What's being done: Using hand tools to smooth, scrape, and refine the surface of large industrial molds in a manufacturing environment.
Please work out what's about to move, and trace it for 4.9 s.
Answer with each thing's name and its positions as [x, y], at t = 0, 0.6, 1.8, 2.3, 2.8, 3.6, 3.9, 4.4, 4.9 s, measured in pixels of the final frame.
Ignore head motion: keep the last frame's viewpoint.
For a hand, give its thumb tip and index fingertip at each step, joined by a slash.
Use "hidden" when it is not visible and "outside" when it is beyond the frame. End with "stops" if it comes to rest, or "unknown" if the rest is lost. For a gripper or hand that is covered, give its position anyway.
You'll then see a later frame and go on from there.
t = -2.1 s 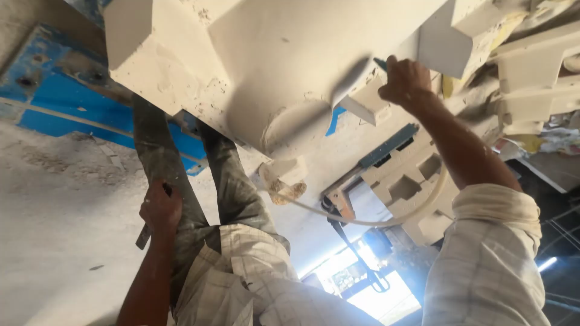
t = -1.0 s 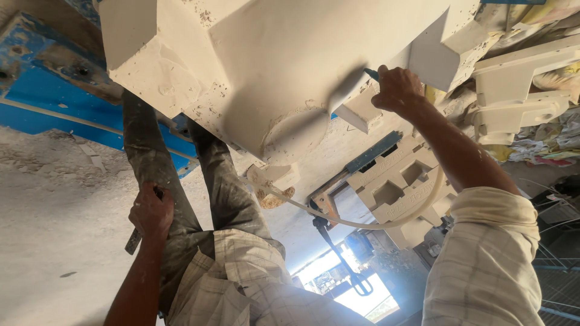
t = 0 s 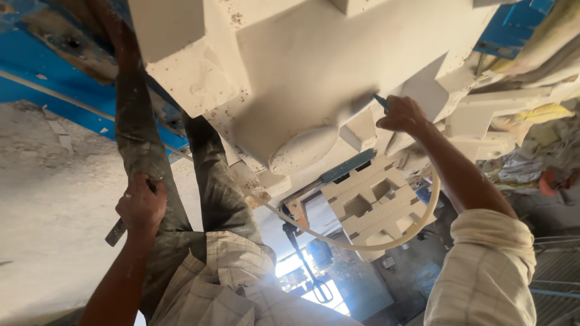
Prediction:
flat metal scraper blade: [124, 223] [138, 235] [167, 99] [182, 90] [174, 113] [164, 34] [132, 62] [142, 15] [148, 36]
air hose with teal nozzle: [382, 101] [388, 104] [427, 124] [416, 127] [418, 117] [431, 129] [420, 129] [428, 129] [418, 128]
left hand: [156, 181]/[147, 179] [166, 192]/[156, 191] [170, 113]/[164, 96] [185, 113]/[191, 117] [173, 133]/[178, 136] [162, 60]/[165, 50] [133, 75]/[144, 84] [141, 49]/[149, 46] [144, 51]/[147, 61]
right hand: [385, 123]/[391, 115] [392, 124]/[399, 118] [414, 141]/[429, 133] [410, 149]/[421, 141] [415, 140]/[426, 136] [426, 154]/[437, 146] [414, 151]/[423, 141] [423, 155]/[440, 153] [409, 156]/[425, 159]

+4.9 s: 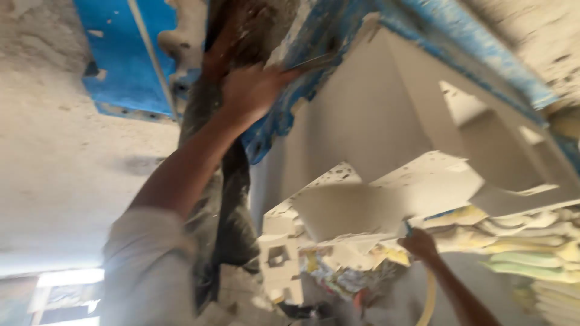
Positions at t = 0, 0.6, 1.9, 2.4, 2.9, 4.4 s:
flat metal scraper blade: [306, 66] [335, 43] [213, 190] [222, 133] [245, 28] [239, 143]
air hose with teal nozzle: [408, 227] [398, 229] [407, 197] [409, 197] [408, 205] [455, 113]
left hand: [293, 74]/[278, 78] [318, 58]/[299, 61] [209, 201]/[193, 211] [219, 151]/[209, 158] [256, 20]/[261, 7] [232, 151]/[214, 159]
right hand: [396, 245]/[404, 252] [401, 243]/[408, 238] [403, 215]/[408, 208] [403, 209]/[409, 202] [398, 220]/[405, 209] [444, 132]/[454, 126]

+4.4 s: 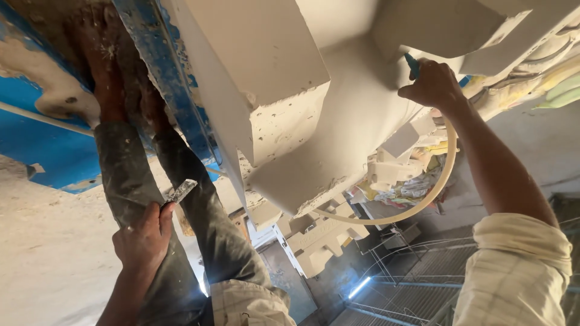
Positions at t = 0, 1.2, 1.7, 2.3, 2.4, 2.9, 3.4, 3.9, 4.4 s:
flat metal scraper blade: [179, 195] [189, 195] [190, 195] [166, 21] [161, 55] [141, 68] [162, 37] [152, 91] [129, 111]
air hose with teal nozzle: [411, 65] [405, 68] [402, 77] [414, 90] [419, 90] [421, 98] [434, 88] [428, 96] [413, 80]
left hand: [172, 207]/[159, 221] [181, 205]/[167, 220] [182, 205]/[169, 222] [167, 53]/[168, 62] [156, 79]/[153, 84] [133, 88]/[143, 75] [155, 57]/[149, 62] [149, 75]/[156, 61] [148, 136]/[146, 129]
right hand: [404, 93]/[415, 80] [398, 93]/[408, 85] [395, 102]/[405, 95] [404, 115]/[414, 107] [407, 114]/[418, 107] [411, 116]/[424, 114] [418, 115]/[433, 119] [418, 116]/[429, 101] [406, 107]/[419, 84]

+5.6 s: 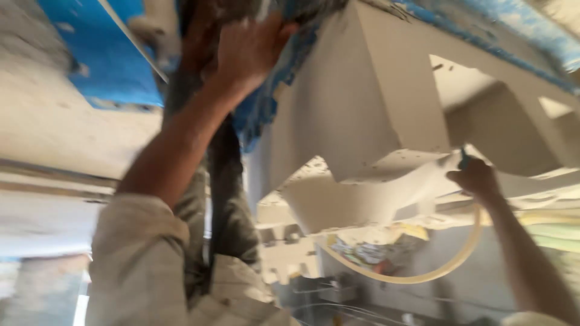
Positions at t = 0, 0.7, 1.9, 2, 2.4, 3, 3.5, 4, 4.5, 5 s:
flat metal scraper blade: [313, 15] hidden [180, 76] [159, 122] [210, 117] [303, 29] [296, 20] [293, 22] [252, 34] [291, 25]
air hose with teal nozzle: [464, 159] [448, 157] [454, 152] [454, 153] [458, 156] [454, 160] [457, 159] [454, 160] [454, 155] [447, 157]
right hand: [447, 173]/[457, 172] [438, 175]/[452, 162] [437, 173]/[451, 179] [438, 171]/[452, 176] [439, 174]/[452, 179] [440, 177]/[453, 181] [439, 180]/[451, 187] [439, 180]/[452, 187] [437, 175]/[450, 183] [430, 177]/[443, 185]

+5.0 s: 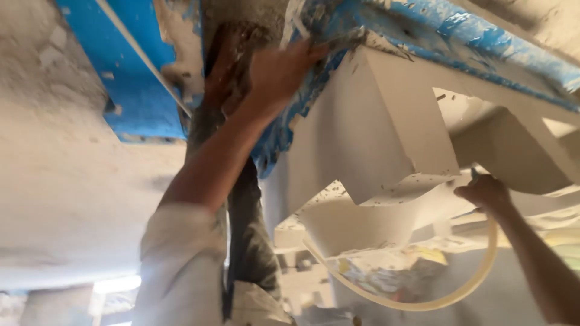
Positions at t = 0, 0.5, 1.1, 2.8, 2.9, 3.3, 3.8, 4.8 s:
flat metal scraper blade: [337, 43] [296, 39] [252, 175] [249, 130] [254, 133] [254, 106] [262, 94] [263, 98]
air hose with teal nozzle: [475, 175] [482, 168] [479, 151] hidden [495, 143] [479, 101] [426, 161] [435, 155]
left hand: [298, 58]/[280, 69] [288, 51]/[270, 55] [240, 183]/[230, 184] [237, 141]/[224, 127] [241, 144]/[229, 132] [244, 116]/[231, 104] [252, 105]/[239, 103] [252, 110]/[238, 107]
right hand: [455, 193]/[468, 203] [460, 186]/[472, 196] [461, 174]/[479, 143] unknown

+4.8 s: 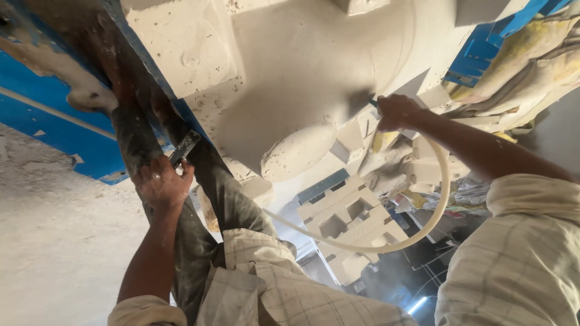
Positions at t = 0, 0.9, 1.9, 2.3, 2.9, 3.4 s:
flat metal scraper blade: [184, 149] [180, 150] [109, 10] [129, 18] [100, 114] [83, 154]
air hose with teal nozzle: [374, 103] [375, 114] [405, 129] [400, 125] [384, 113] [380, 62]
left hand: [180, 162]/[167, 167] [175, 165]/[163, 174] [111, 26]/[115, 12] [122, 39]/[124, 48] [101, 144]/[89, 131] [95, 165]/[85, 167]
right hand: [384, 129]/[388, 114] [387, 133]/[387, 117] [402, 148]/[409, 130] [396, 144]/[403, 125] [385, 136]/[391, 119] [381, 101]/[397, 78]

